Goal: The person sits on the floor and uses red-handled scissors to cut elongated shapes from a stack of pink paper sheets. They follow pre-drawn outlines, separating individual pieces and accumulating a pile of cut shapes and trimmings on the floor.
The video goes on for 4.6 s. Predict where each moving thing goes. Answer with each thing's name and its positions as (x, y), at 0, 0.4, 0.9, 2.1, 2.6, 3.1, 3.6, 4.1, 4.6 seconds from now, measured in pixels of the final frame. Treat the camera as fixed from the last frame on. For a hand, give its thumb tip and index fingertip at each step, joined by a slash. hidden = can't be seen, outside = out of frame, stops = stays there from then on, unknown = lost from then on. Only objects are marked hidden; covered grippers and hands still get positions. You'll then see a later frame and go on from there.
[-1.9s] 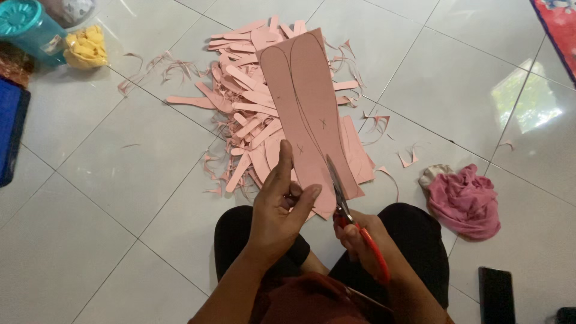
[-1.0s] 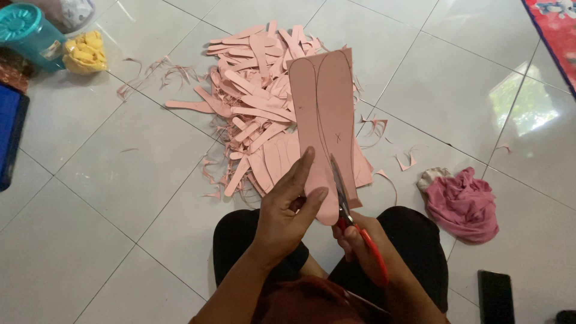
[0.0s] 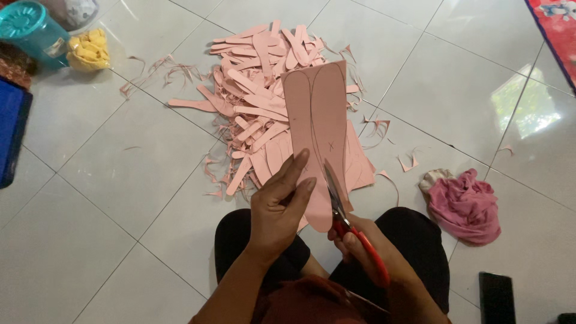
red-handled scissors: (344, 220) (344, 220) (346, 218) (354, 232) (358, 244) (339, 187) (336, 186) stops
pink paper piece with elongated outlines: (318, 144) (326, 151) (328, 158) (331, 181) (329, 177) (332, 192) (332, 192) (331, 198) (335, 203)
left hand: (312, 184)/(305, 152) (315, 188)/(313, 162) (322, 194)/(319, 165) (318, 192)/(319, 168) (318, 190)/(315, 163) (322, 188)/(316, 159) (322, 189)/(316, 160) (324, 182)/(316, 150) (329, 190)/(316, 154)
right hand: (344, 230)/(332, 238) (342, 231)/(333, 241) (341, 223)/(341, 240) (329, 224)/(321, 220) (333, 223)/(323, 218) (331, 223)/(323, 214) (332, 227)/(327, 217) (330, 228)/(322, 215) (332, 225)/(326, 218)

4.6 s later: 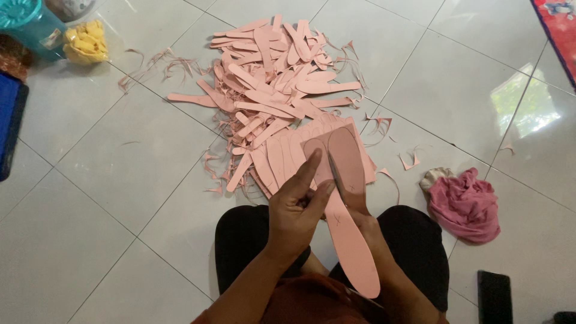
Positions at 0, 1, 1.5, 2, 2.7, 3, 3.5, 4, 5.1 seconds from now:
red-handled scissors: (337, 180) (346, 209) (347, 212) (348, 209) (348, 208) (342, 200) (349, 166) (342, 159) (386, 155)
pink paper piece with elongated outlines: (337, 202) (337, 207) (339, 214) (338, 224) (335, 232) (325, 225) (282, 188) (299, 191) (303, 191)
stack of outlined pink paper sheets: (295, 153) (295, 153) (295, 153) (295, 153) (295, 153) (295, 153) (316, 155) (315, 123) (319, 145)
left hand: (331, 188)/(318, 152) (330, 191)/(320, 153) (334, 199)/(324, 160) (335, 206)/(333, 169) (337, 211)/(337, 176) (326, 196)/(328, 173) (263, 168)/(250, 144) (285, 164)/(292, 166) (292, 171)/(275, 169)
right hand: (333, 223)/(327, 216) (343, 219)/(328, 219) (340, 221)/(340, 230) (340, 225)/(335, 225) (346, 221)/(338, 222) (335, 215)/(335, 220) (331, 154)/(340, 175) (327, 158)/(349, 149) (360, 159)/(373, 159)

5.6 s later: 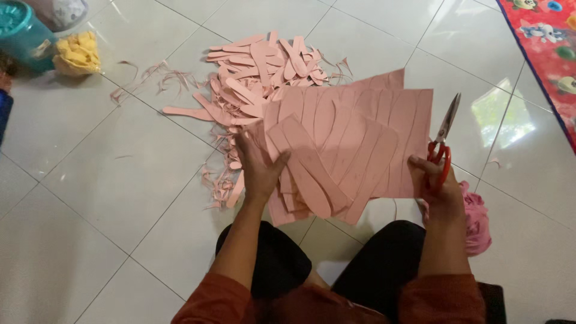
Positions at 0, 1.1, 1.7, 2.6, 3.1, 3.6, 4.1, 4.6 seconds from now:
red-handled scissors: (440, 146) (337, 177) (358, 165) (271, 172) (306, 104) (330, 49) (248, 11) outside
pink paper piece with elongated outlines: (308, 167) (280, 153) (301, 128) (193, 171) (244, 130) (255, 100) (243, 189) hidden
stack of outlined pink paper sheets: (349, 148) (279, 121) (285, 107) (179, 122) (232, 62) outside outside hidden
left hand: (294, 145)/(240, 119) (255, 164)/(241, 150) (214, 189)/(162, 193) (228, 267)/(168, 285) unknown
right hand: (409, 146)/(424, 131) (300, 152)/(299, 159) (330, 142)/(324, 144) (245, 196)/(243, 185) (278, 140)/(270, 116) (291, 97)/(275, 76) (255, 82)/(211, 63) outside

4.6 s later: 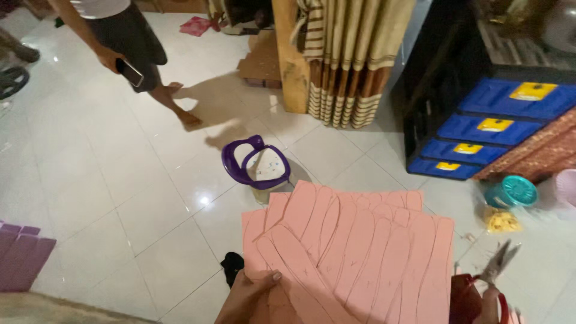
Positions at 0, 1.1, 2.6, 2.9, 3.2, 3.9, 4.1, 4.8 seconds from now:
red-handled scissors: (483, 281) (418, 187) (356, 50) (328, 64) (296, 84) (262, 168) (237, 223) outside
pink paper piece with elongated outlines: (292, 274) (316, 232) (316, 113) (307, 130) (299, 157) (295, 265) (330, 319) outside
stack of outlined pink paper sheets: (356, 257) (350, 218) (329, 88) (309, 103) (291, 130) (278, 232) (293, 284) outside
left hand: (277, 271)/(278, 261) (293, 229)/(292, 228) (297, 105)/(295, 112) (294, 133)/(291, 141) (291, 163)/(285, 171) (293, 287)/(296, 295) outside outside
right hand: (435, 277)/(436, 254) (398, 199)/(392, 195) (349, 68)/(343, 62) (322, 80)/(314, 73) (293, 103)/(286, 98) (278, 181)/(267, 191) (258, 226)/(257, 243) outside

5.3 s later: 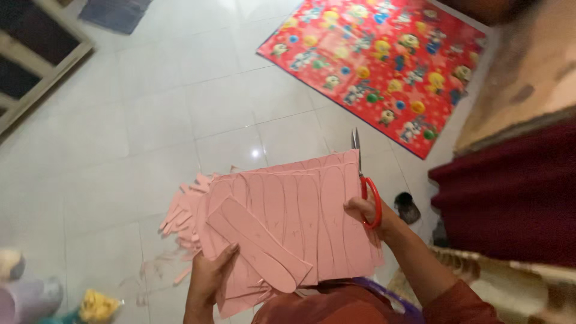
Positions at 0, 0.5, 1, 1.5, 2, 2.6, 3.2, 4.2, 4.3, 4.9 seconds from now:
red-handled scissors: (364, 183) (320, 168) (273, 182) (247, 191) (267, 192) (331, 217) (348, 259) (341, 271) (345, 278) (333, 272)
pink paper piece with elongated outlines: (259, 245) (253, 267) (239, 277) (224, 256) (243, 263) (314, 306) (298, 303) (319, 294) (314, 294) (324, 289)
stack of outlined pink paper sheets: (292, 225) (268, 240) (238, 249) (227, 246) (253, 255) (328, 294) stops
left hand: (233, 244)/(233, 240) (232, 277)/(229, 274) (226, 288)/(223, 290) (214, 259)/(204, 259) (232, 272)/(221, 274) (304, 312)/outside (322, 298)/(301, 299) (305, 299)/(298, 296) (302, 301)/(291, 296) (316, 289)/(307, 280)
right hand: (349, 202)/(359, 206) (317, 192)/(326, 197) (276, 204)/(283, 207) (244, 202)/(254, 209) (264, 207)/(265, 208) (333, 229)/(332, 222) (350, 273)/(339, 253) (347, 277)/(339, 277) (352, 287)/(342, 284) (339, 280)/(330, 280)

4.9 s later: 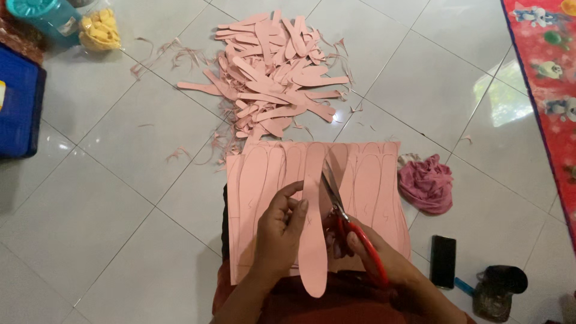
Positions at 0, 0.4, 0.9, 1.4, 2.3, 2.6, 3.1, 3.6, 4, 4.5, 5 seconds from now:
red-handled scissors: (343, 217) (341, 220) (336, 211) (337, 210) (337, 211) (344, 200) (349, 203) (354, 210) (359, 221) (366, 239) (348, 210)
pink paper piece with elongated outlines: (316, 216) (315, 215) (326, 234) (328, 237) (327, 240) (329, 242) (313, 242) (298, 252) (282, 261) (264, 266) (246, 206)
left hand: (307, 202)/(305, 184) (303, 205)/(298, 189) (311, 202)/(299, 184) (315, 193)/(306, 180) (322, 198)/(317, 171) (326, 200)/(328, 176) (325, 199)/(330, 173) (319, 209)/(331, 180) (316, 219)/(332, 194) (306, 234)/(326, 211) (320, 194)/(312, 160)
right hand: (344, 230)/(326, 225) (350, 240)/(332, 239) (341, 230)/(327, 227) (339, 225)/(328, 220) (342, 230)/(320, 218) (353, 225)/(330, 200) (364, 226)/(332, 217) (363, 231)/(330, 211) (369, 247)/(345, 235) (376, 261)/(366, 254) (365, 239)/(326, 229)

